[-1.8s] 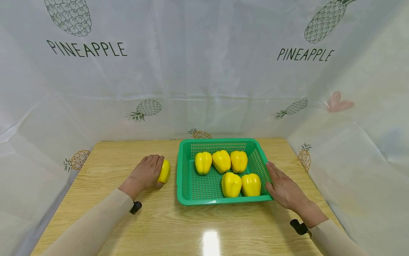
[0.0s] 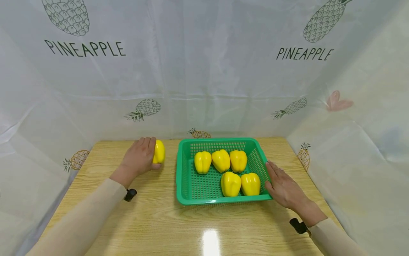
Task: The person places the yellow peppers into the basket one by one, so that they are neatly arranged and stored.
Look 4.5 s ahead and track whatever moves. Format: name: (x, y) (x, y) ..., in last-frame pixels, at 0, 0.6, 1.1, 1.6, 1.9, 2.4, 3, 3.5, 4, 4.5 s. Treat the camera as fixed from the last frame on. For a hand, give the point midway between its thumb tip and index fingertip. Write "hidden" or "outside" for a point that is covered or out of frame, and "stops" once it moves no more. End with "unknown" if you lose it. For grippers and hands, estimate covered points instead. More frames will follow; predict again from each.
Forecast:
yellow bell pepper: (157, 152) (173, 143) (199, 158) (211, 175) (212, 178) (213, 183) (212, 183) (213, 185) (211, 184) hidden
left hand: (156, 155) (172, 145) (200, 160) (213, 177) (214, 181) stops

